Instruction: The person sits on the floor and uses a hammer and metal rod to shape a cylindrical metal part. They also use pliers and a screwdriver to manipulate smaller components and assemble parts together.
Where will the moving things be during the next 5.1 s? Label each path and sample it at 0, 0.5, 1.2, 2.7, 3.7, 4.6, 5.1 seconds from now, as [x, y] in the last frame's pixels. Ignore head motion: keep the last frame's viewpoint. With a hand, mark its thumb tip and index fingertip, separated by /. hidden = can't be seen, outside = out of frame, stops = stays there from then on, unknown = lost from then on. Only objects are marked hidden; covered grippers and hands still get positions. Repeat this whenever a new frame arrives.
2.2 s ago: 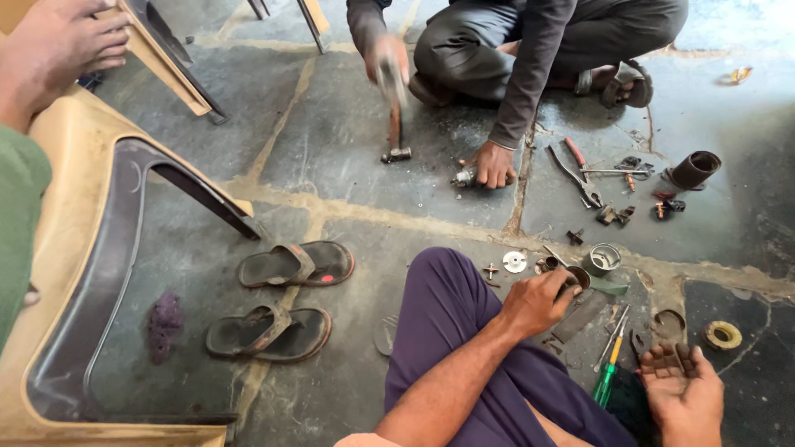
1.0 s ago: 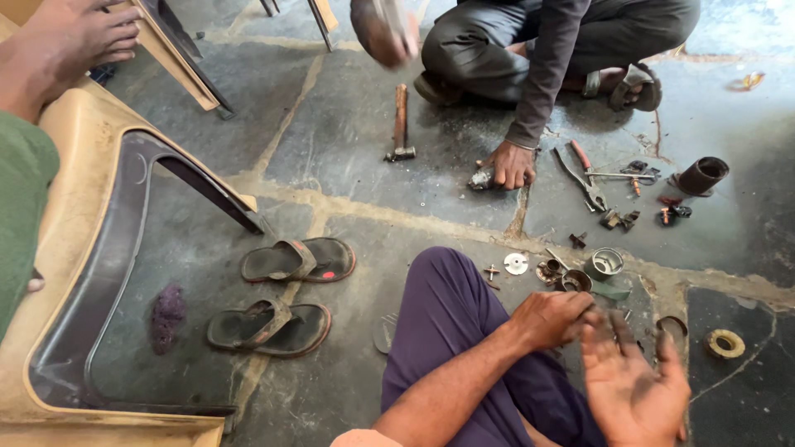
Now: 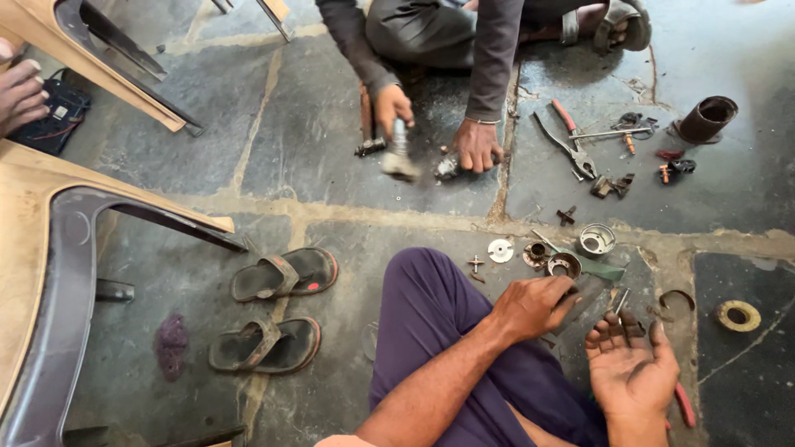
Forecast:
left hand: [576, 299]/[569, 288] [577, 303]/[571, 290] [577, 303]/[570, 292] [578, 305]/[569, 294] [596, 273]/[588, 235] [595, 301]/[598, 257] [586, 288]/[591, 244]
right hand: [659, 326]/[626, 316] [659, 328]/[626, 318] [658, 328]/[626, 318] [655, 331]/[624, 320] [725, 369]/[773, 351] [673, 345]/[703, 333] [689, 355]/[697, 308]

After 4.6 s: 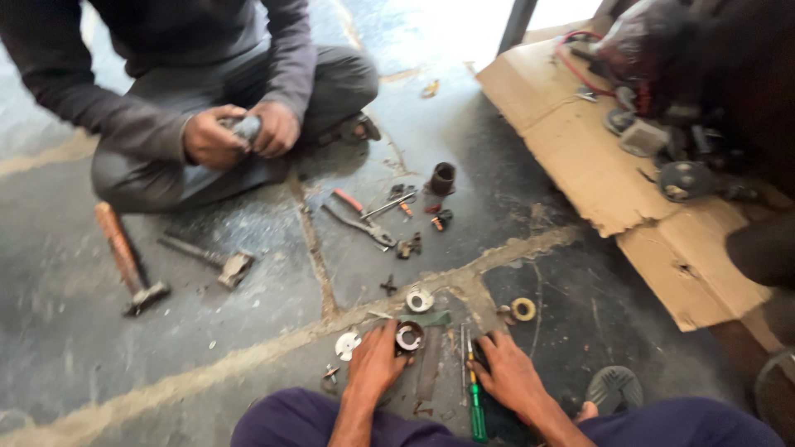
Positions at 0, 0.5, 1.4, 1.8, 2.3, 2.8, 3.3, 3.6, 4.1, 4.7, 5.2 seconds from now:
brass plunger with metal disc: [392, 351] [392, 351] [392, 351] [392, 351] [397, 360] [447, 367] [464, 358] [470, 356] [449, 372] [436, 362] [436, 361]
left hand: [409, 362]/[394, 322] [397, 351]/[383, 311] [383, 358]/[379, 326] [382, 357]/[377, 327] [385, 355]/[384, 337] [415, 363]/[411, 348] [427, 356]/[430, 346] [435, 364]/[432, 346] [448, 377]/[434, 355] [438, 366]/[412, 341] [437, 364]/[412, 340]
right hand: [469, 365]/[479, 343] [479, 364]/[467, 327] [493, 377]/[491, 354] [496, 386]/[489, 356] [485, 360]/[490, 346] [447, 393]/[449, 348] [449, 383]/[459, 341] [454, 381]/[461, 335] [457, 380]/[439, 349] [458, 390]/[476, 337] [454, 393]/[474, 348]

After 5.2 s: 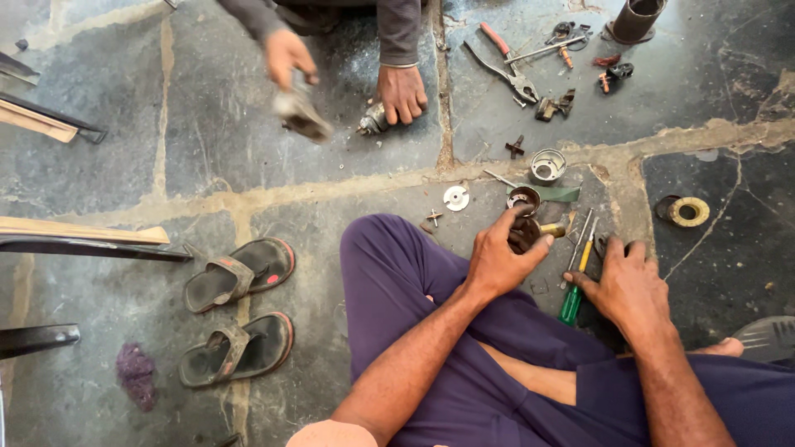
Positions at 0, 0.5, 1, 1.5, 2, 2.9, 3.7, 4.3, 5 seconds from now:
brass plunger with metal disc: [539, 231] [537, 229] [535, 224] [542, 223] [545, 218] [557, 216] [547, 221] [537, 240] [545, 240]
pliers with two red handles: [600, 250] [600, 250] [600, 250] [600, 250] [601, 269] [639, 246] [575, 268] [556, 274] [564, 268]
left hand: [548, 240]/[530, 207] [547, 239]/[529, 206] [542, 234]/[522, 200] [546, 234]/[525, 200] [544, 236]/[536, 199] [550, 229]/[552, 196] [540, 219]/[555, 196] [540, 208]/[540, 227] [554, 276]/[571, 233]
right hand: [565, 278]/[613, 243] [563, 290]/[613, 247] [561, 292]/[613, 248] [568, 290]/[618, 245] [578, 277]/[611, 252] [623, 264]/[635, 233] [574, 292]/[569, 287] [544, 293]/[556, 294] [574, 287]/[576, 273]

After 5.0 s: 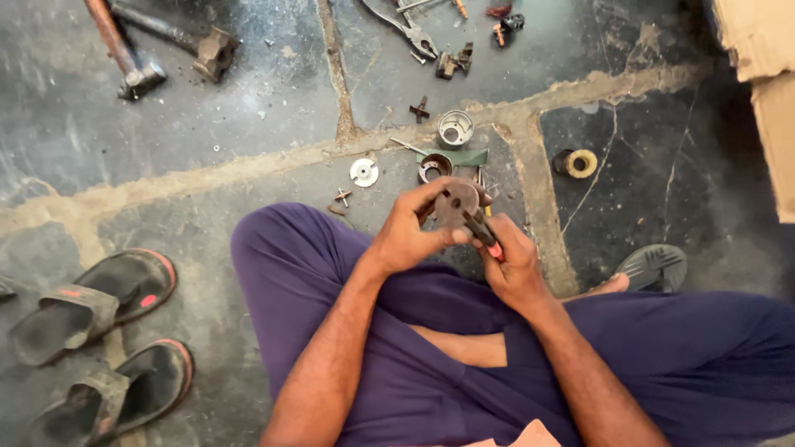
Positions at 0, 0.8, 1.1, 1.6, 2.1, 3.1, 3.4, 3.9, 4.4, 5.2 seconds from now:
brass plunger with metal disc: [456, 204] [435, 188] [436, 175] [461, 191] [444, 211] [438, 204] [434, 202] [435, 202] [438, 208] [433, 210]
pliers with two red handles: [484, 235] [483, 216] [673, 318] [615, 253] [561, 189] [552, 213] stops
green-handled screwdriver: [486, 199] [486, 199] [486, 199] [486, 199] [486, 199] [548, 206] [468, 225] [478, 230] [513, 235] [513, 235]
brown metal cup housing: [435, 168] [435, 168] [435, 168] [435, 168] [435, 168] [435, 168] [435, 168] [435, 168] [435, 168] [588, 150]
dark blue rag: [514, 262] [514, 262] [514, 262] [514, 262] [514, 262] [520, 215] [534, 190] stops
left hand: [469, 240]/[476, 190] [440, 218]/[431, 164] [438, 206]/[424, 155] [456, 217]/[446, 167] [434, 233]/[428, 191] [437, 220]/[423, 193] [434, 219]/[419, 194] [434, 222]/[420, 197] [435, 227]/[420, 195] [431, 229]/[414, 195]
right hand: [480, 240]/[480, 226] [508, 222]/[502, 191] [574, 259]/[595, 232] [578, 248]/[602, 225] [537, 203]/[557, 183] [537, 224]/[554, 199] [476, 237]/[486, 214] [485, 255]/[487, 228] [478, 218]/[482, 176] [559, 159]/[564, 150]

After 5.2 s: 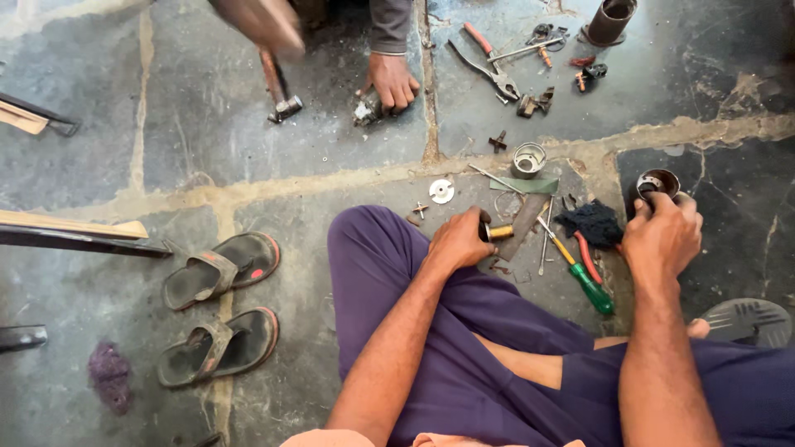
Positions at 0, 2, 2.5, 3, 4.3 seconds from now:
brass plunger with metal disc: [497, 232] hidden hidden [533, 198] [533, 198]
brown metal cup housing: [657, 189] hidden hidden [556, 208] hidden
small grey metal fragment: hidden outside [243, 446] [354, 297] [499, 176]
left hand: [494, 251]/[484, 218] [280, 388]/[263, 398] [258, 441]/[239, 442] [352, 303]/[345, 291] [510, 175]/[504, 163]

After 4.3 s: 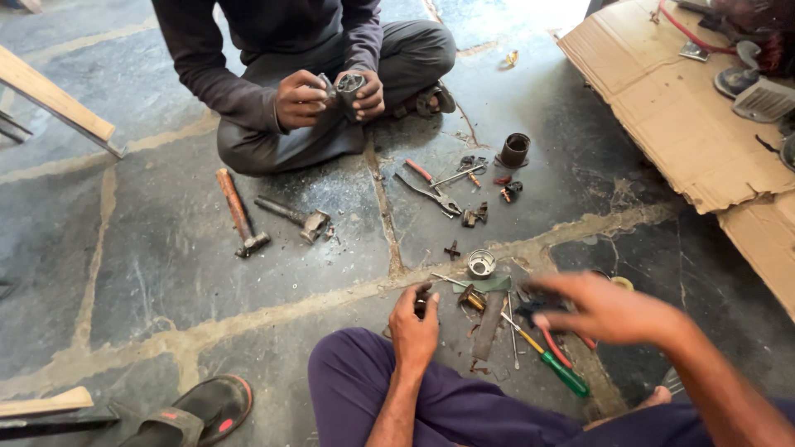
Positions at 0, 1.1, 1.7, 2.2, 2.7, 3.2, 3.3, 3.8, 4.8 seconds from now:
brass plunger with metal disc: [472, 299] [472, 299] [457, 313] [464, 313] [458, 310] [457, 312] [458, 312] [456, 314] [441, 314]
flat metal file: [487, 327] [487, 327] [487, 327] [487, 327] [509, 321] [531, 297] [566, 304] [534, 322] [486, 301]
left hand: [434, 295]/[427, 284] [458, 318]/[452, 291] [460, 327]/[442, 298] [464, 327]/[444, 298] [458, 327]/[443, 296] [454, 327]/[443, 296] [454, 328]/[443, 299] [456, 330]/[442, 299] [445, 329]/[432, 302]
right hand: [538, 321]/[524, 284] [567, 370]/[561, 336] [500, 364]/[499, 339] [475, 360]/[488, 322] [514, 355]/[525, 333] [525, 342]/[533, 333] [525, 343]/[535, 330] [503, 346]/[511, 343] [495, 346]/[502, 337]

